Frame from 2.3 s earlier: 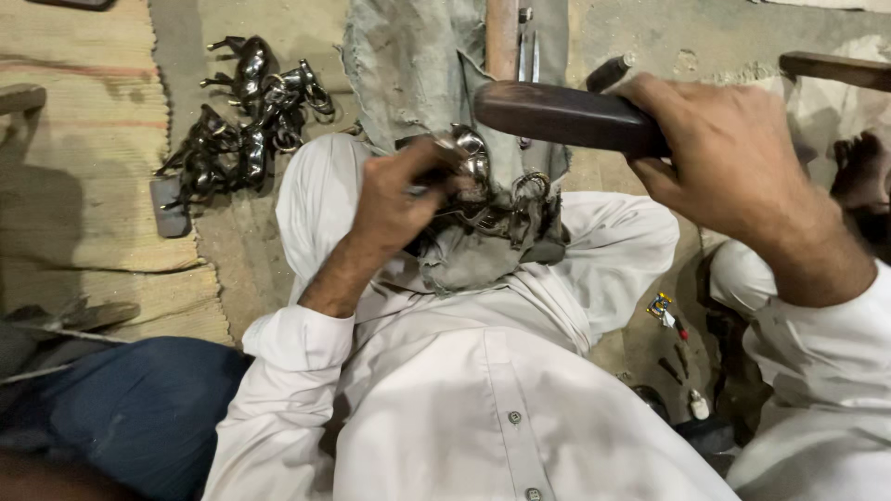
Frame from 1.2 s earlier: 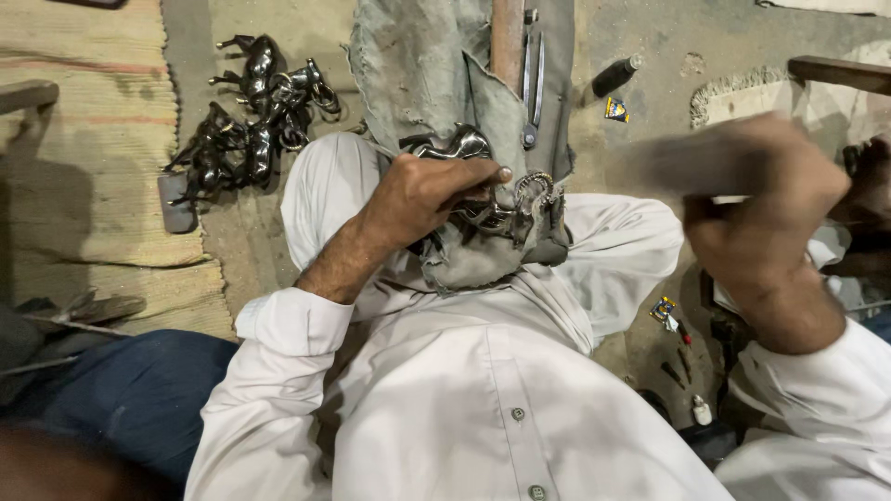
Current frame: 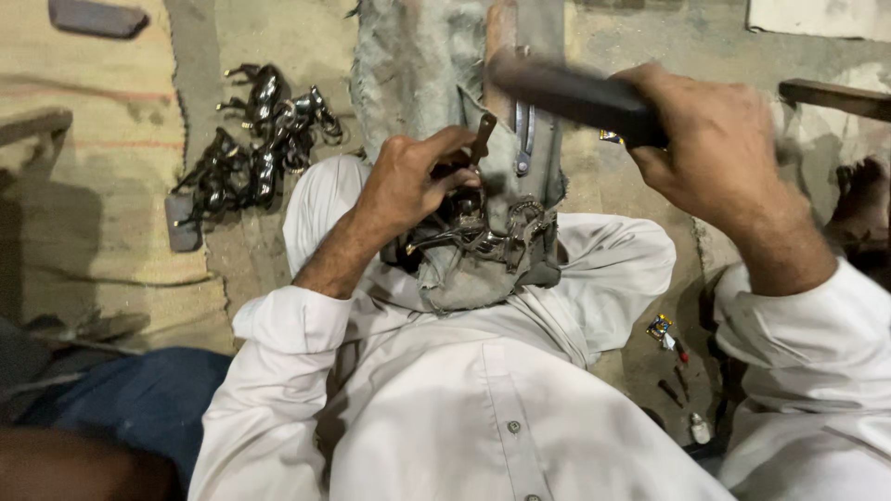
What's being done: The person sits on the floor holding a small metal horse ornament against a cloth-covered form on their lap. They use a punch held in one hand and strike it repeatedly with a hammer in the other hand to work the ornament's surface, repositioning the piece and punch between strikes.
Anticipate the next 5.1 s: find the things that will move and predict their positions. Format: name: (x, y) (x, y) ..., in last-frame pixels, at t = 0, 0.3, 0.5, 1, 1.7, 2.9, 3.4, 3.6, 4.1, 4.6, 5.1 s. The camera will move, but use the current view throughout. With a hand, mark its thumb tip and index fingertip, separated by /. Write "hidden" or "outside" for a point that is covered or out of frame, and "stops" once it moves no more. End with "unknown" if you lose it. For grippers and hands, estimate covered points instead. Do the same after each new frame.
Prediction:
dark wooden mallet stick: (633, 111) (636, 76) (618, 63) (598, 30) (644, 85) (663, 71) (622, 135) (618, 123) (636, 65) (620, 81) (628, 166)
slim brown metal punch: (479, 145) (453, 134) (449, 135) (441, 145) (473, 142) (478, 138) (471, 144) (482, 140) (470, 137) (466, 147) (512, 157)
left hand: (474, 177)/(470, 137) (468, 167)/(452, 138) (467, 169)/(454, 145) (461, 173)/(443, 154) (478, 174)/(469, 139) (481, 176)/(473, 140) (481, 176)/(475, 145) (482, 179)/(471, 140) (477, 174)/(464, 139) (476, 177)/(457, 144) (498, 186)/(515, 145)
right hand: (640, 144)/(630, 87) (608, 100)/(601, 63) (599, 85)/(577, 54) (562, 37)/(530, 15) (638, 106)/(641, 65) (624, 81)/(608, 49) (608, 160)/(613, 117) (609, 144)/(616, 104) (635, 86)/(623, 39) (615, 106)/(617, 64) (620, 188)/(633, 154)

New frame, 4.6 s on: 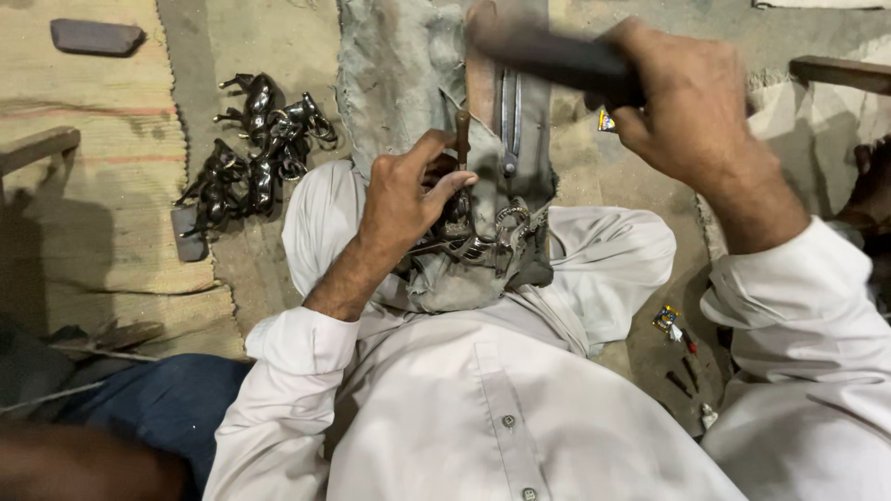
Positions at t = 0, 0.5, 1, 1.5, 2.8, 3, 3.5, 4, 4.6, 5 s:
dark wooden mallet stick: (615, 70) (631, 155) (609, 212) (595, 195) (639, 141) (637, 155) (641, 112) (644, 39) (597, 131) (594, 152)
slim brown metal punch: (462, 145) (509, 152) (501, 168) (467, 145) (494, 165) (497, 168) (479, 145) (450, 131) (402, 161) (415, 166)
left hand: (474, 174)/(453, 142) (496, 182)/(511, 140) (490, 178)/(517, 150) (464, 180)/(467, 140) (480, 186)/(494, 156) (475, 192)/(495, 160) (473, 178)/(481, 138) (462, 168)/(449, 134) (431, 192)/(416, 158) (448, 182)/(426, 166)
right hand: (611, 96)/(611, 53) (623, 178)/(635, 142) (612, 229)/(607, 195) (576, 224)/(589, 197) (646, 146)/(640, 116) (645, 184)/(646, 143) (649, 125)/(641, 94) (617, 59)/(593, 18) (583, 167)/(583, 126) (582, 183)/(579, 133)

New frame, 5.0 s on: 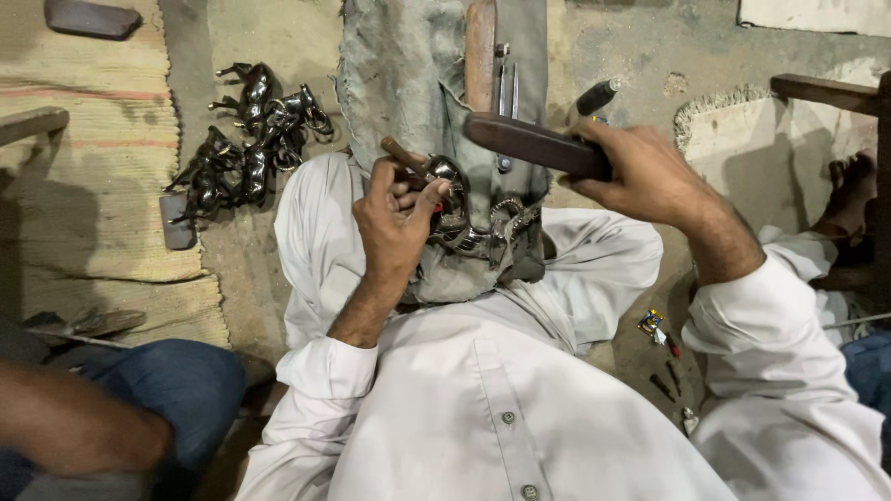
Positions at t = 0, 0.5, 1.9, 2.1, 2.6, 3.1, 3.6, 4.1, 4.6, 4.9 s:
dark wooden mallet stick: (585, 157) (568, 61) (585, 66) (604, 49) (631, 94) (658, 153) (623, 175) (618, 113) (562, 43) (550, 66)
slim brown metal punch: (409, 163) (438, 154) (426, 165) (435, 152) (476, 150) (504, 173) (486, 158) (475, 154) (431, 160) (409, 182)
left hand: (441, 181)/(421, 164) (456, 175)/(438, 155) (448, 185)/(429, 168) (453, 178)/(433, 161) (475, 187)/(473, 146) (488, 202)/(505, 166) (478, 193)/(487, 152) (474, 189)/(469, 157) (454, 181)/(432, 167) (447, 193)/(427, 186)
right hand: (572, 187)/(571, 138) (553, 74)/(526, 51) (547, 59)/(527, 52) (575, 55)/(549, 36) (621, 117)/(621, 73) (622, 175)/(648, 153) (612, 196)/(626, 169) (621, 129)/(618, 90) (551, 58)/(516, 27) (495, 74)/(478, 51)

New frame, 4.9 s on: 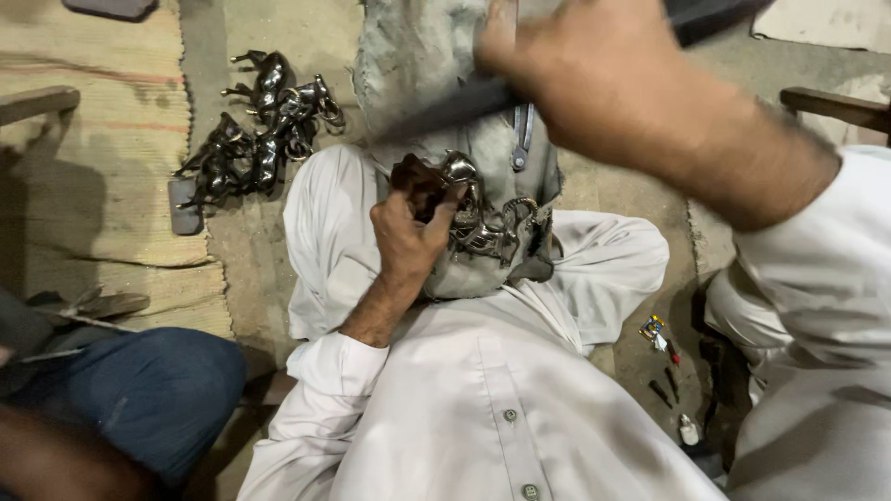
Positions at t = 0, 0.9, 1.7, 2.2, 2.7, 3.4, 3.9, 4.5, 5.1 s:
dark wooden mallet stick: (568, 67) (562, 78) (617, 51) (633, 119) (654, 145) (652, 154) (610, 98) (557, 50) (589, 64)
slim brown metal punch: (418, 178) (419, 171) (456, 141) (502, 149) (504, 152) (499, 153) (484, 140) (428, 154) (404, 155)
left hand: (456, 191)/(435, 183) (451, 183)/(423, 162) (470, 173)/(459, 141) (489, 188)/(501, 147) (488, 188)/(504, 149) (483, 185)/(495, 152) (477, 181)/(477, 146) (459, 176)/(433, 170) (440, 169)/(420, 150)
right hand: (512, 72)/(496, 49) (547, 85)/(522, 67) (592, 64)/(564, 35) (632, 149)/(634, 100) (620, 158)/(652, 139) (628, 175)/(650, 145) (615, 128)/(612, 78) (530, 49)/(500, 37) (567, 87)/(542, 57)

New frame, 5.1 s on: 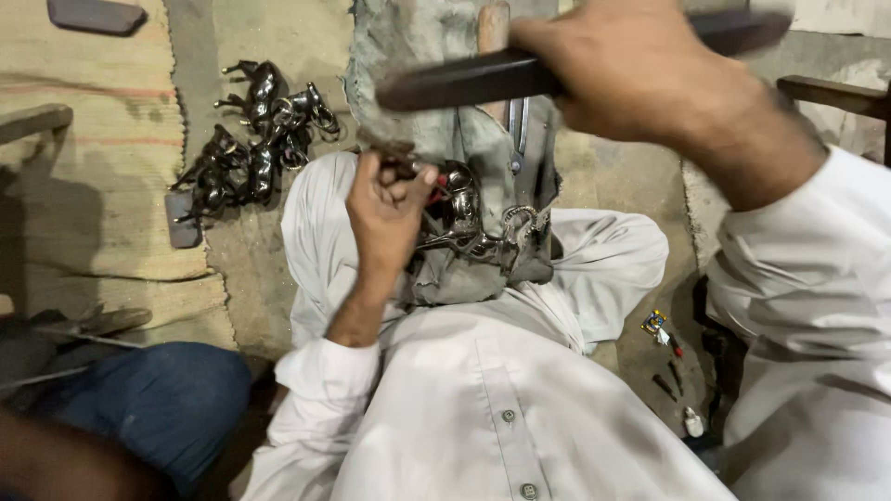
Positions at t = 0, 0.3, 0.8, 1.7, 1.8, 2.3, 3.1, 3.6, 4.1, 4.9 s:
dark wooden mallet stick: (582, 61) (603, 125) (631, 124) (514, 18) (554, 47) (590, 122) (566, 230) (580, 239) (615, 210) (596, 183)
slim brown metal punch: (400, 159) (486, 149) (482, 147) (419, 159) (417, 161) (360, 155) (383, 166) (457, 137) (502, 170) (444, 150)
left hand: (436, 171)/(415, 152) (479, 191)/(481, 149) (477, 184)/(479, 151) (450, 181)/(425, 176) (450, 181)/(423, 174) (403, 177)/(381, 158) (414, 191)/(400, 163) (461, 178)/(463, 148) (483, 202)/(500, 162) (460, 181)/(445, 160)
right hand: (561, 85)/(535, 56) (598, 151)/(595, 113) (633, 139)/(618, 99) (526, 45)/outside (514, 58)/(498, 51) (581, 150)/(585, 116) (532, 240)/(546, 228) (554, 238)/(546, 210) (574, 210)/(595, 187) (584, 207)/(594, 177)

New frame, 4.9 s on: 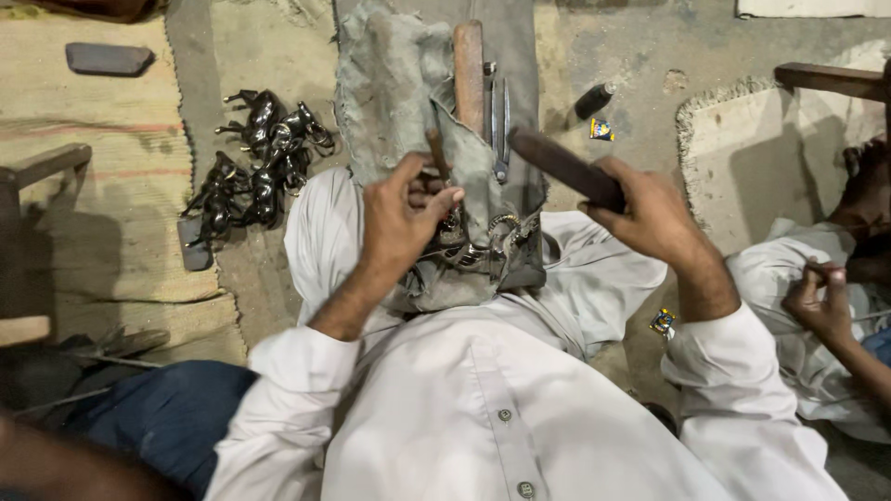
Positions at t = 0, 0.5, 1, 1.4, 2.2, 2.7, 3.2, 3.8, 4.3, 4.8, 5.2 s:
dark wooden mallet stick: (596, 184) (593, 91) (613, 109) (616, 153) (593, 173) (558, 59) (592, 96) (614, 103) (612, 164) (597, 169) (598, 100)
slim brown metal punch: (441, 161) (442, 164) (468, 154) (487, 163) (462, 150) (447, 143) (444, 147) (467, 142) (500, 158) (459, 147) (454, 151)
left hand: (459, 190)/(443, 171) (459, 192)/(438, 174) (472, 193)/(462, 156) (479, 201)/(480, 160) (470, 188)/(459, 152) (462, 179)/(447, 156) (464, 175)/(447, 156) (470, 183)/(461, 144) (483, 198)/(495, 160) (466, 185)/(462, 153) (465, 186)/(450, 157)
right hand: (585, 208)/(594, 178) (581, 108)/(558, 80) (607, 134)/(602, 90) (606, 167)/(608, 128) (579, 197)/(589, 163) (574, 96)/(555, 49) (587, 120)/(569, 83) (614, 121)/(593, 80) (598, 184)/(609, 146) (591, 195)/(598, 165) (585, 114)/(575, 74)

